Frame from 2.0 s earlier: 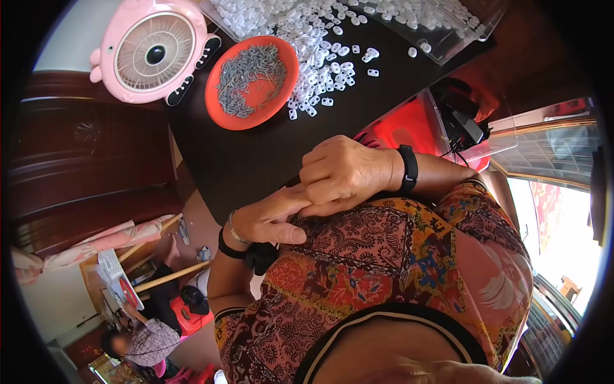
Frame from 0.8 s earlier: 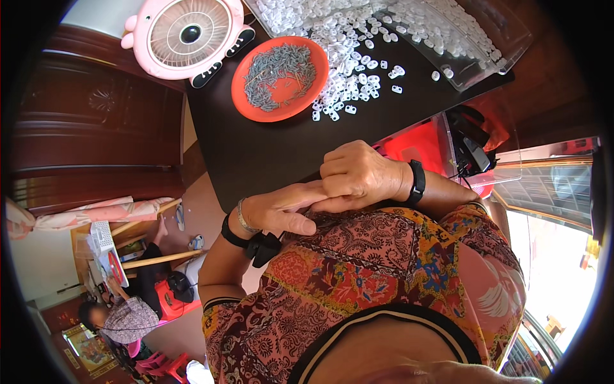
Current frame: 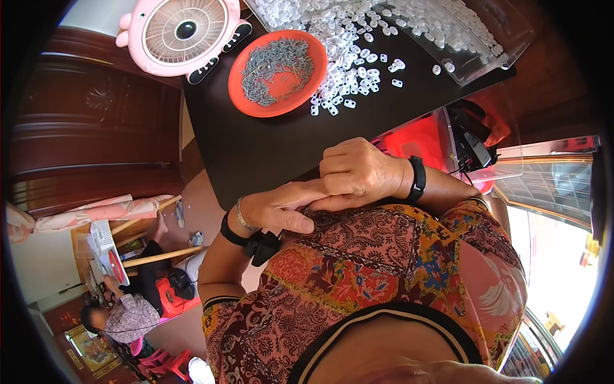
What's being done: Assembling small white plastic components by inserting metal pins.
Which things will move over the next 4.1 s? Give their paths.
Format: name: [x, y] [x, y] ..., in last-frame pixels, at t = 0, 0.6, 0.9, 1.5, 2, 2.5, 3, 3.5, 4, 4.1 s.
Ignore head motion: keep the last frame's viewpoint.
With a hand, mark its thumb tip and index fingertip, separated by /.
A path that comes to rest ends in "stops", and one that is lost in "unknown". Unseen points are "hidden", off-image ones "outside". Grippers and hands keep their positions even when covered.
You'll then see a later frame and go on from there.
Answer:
left hand: [309, 230]/[348, 195] [307, 231]/[345, 197] [306, 227]/[347, 196] [308, 228]/[345, 192] [306, 201]/[331, 147] [320, 207]/[343, 168] [324, 222]/[346, 180] [317, 207]/[334, 165] [301, 142]/[309, 116] [300, 141]/[306, 116]
right hand: [328, 196]/[333, 187] [316, 206]/[327, 195] [323, 199]/[334, 190] [317, 203]/[329, 190] [322, 169]/[327, 141] [318, 196]/[313, 186] [327, 201]/[332, 188] [334, 176]/[350, 165] [370, 84]/[369, 75] [361, 84]/[358, 74]

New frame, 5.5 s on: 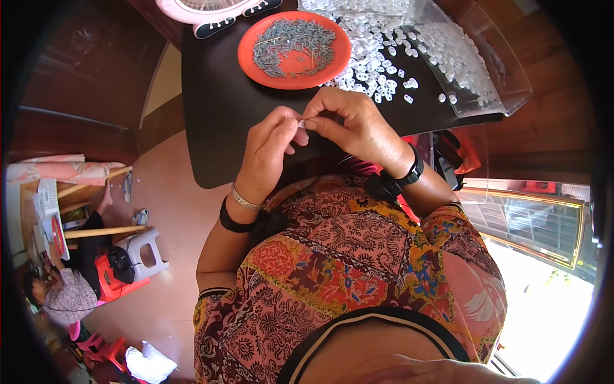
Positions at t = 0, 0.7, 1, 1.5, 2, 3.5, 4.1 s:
white plastic piece: [301, 124] [290, 124] [285, 124] [278, 124] [279, 124] [275, 120] [268, 100]
left hand: [296, 122]/[305, 126] [283, 125]/[296, 134] [280, 126]/[290, 134] [273, 124]/[281, 135] [276, 126]/[281, 136] [271, 120]/[276, 130] [265, 102]/[272, 109]
right hand: [313, 125]/[314, 121] [297, 137]/[295, 122] [295, 130]/[283, 121] [293, 71]/[291, 66] [293, 64]/[294, 62] [302, 37]/[300, 32] [303, 44]/[297, 39]

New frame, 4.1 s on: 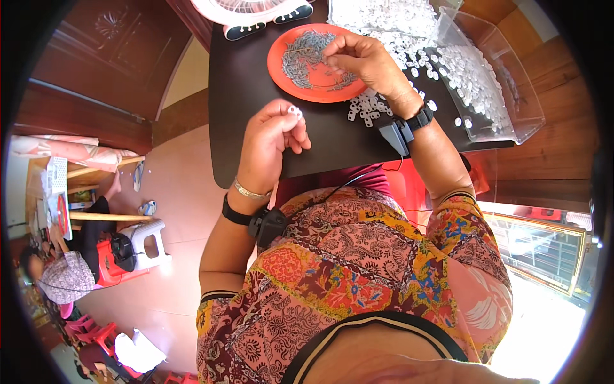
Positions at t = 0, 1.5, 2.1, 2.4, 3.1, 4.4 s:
white plastic piece: [295, 111] outside outside outside outside outside
thin metal pin: [325, 60] outside outside outside outside outside
left hand: [292, 114]/[298, 121] outside outside/[323, 5] outside/[328, 4] outside/[332, 5] outside/[343, 2]
right hand: [331, 59]/[326, 54] outside outside outside outside [407, 60]/[403, 59]

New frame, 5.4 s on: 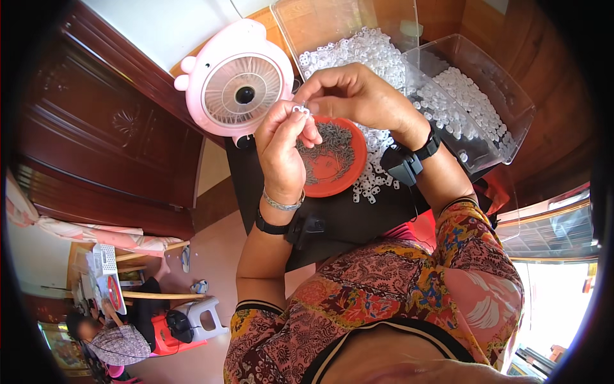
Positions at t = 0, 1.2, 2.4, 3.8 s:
white plastic piece: hidden [303, 93] [298, 101] [306, 109]
right hand: [312, 106]/[298, 101] [315, 89]/[302, 84] [306, 102]/[300, 98] [312, 131]/[300, 104]

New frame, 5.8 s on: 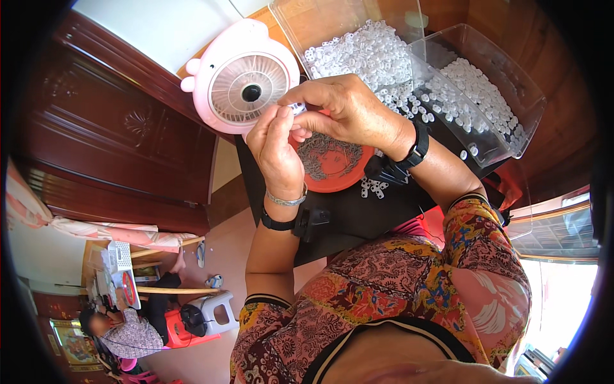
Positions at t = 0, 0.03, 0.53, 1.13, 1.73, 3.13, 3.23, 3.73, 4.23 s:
left hand: [281, 109]/[298, 114] [281, 109]/[298, 115] [283, 113]/[296, 123] [283, 115]/[296, 125] [283, 113]/[296, 128] [317, 204]/[329, 212] [320, 205]/[332, 213] [326, 211]/[337, 220] [331, 208]/[343, 214]
right hand: [294, 129]/[287, 106] [294, 129]/[287, 105] [295, 132]/[291, 108] [295, 134]/[293, 112] [300, 132]/[296, 111] [418, 142]/[419, 136] [417, 142]/[418, 137] [413, 143]/[410, 137] [340, 203]/[340, 201]

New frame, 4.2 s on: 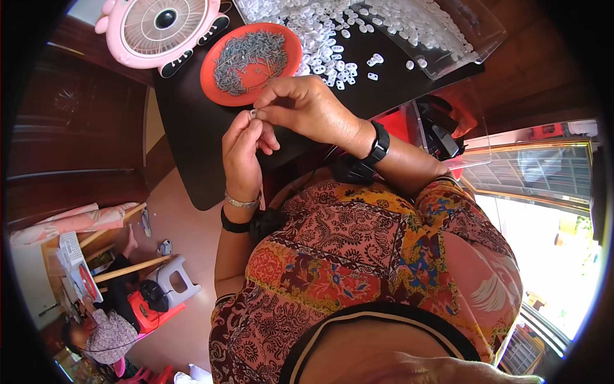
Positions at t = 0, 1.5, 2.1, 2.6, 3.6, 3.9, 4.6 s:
white plastic piece: [253, 113] [260, 128] [262, 127] [264, 125] [278, 130] stops
left hand: [254, 119]/[271, 125] [259, 131]/[262, 139] [263, 130]/[266, 137] [265, 127]/[267, 134] [277, 131]/[279, 140] stops
right hand: [264, 111]/[264, 109] [269, 64]/[271, 62] [272, 61]/[272, 59] [265, 68]/[266, 61] unknown

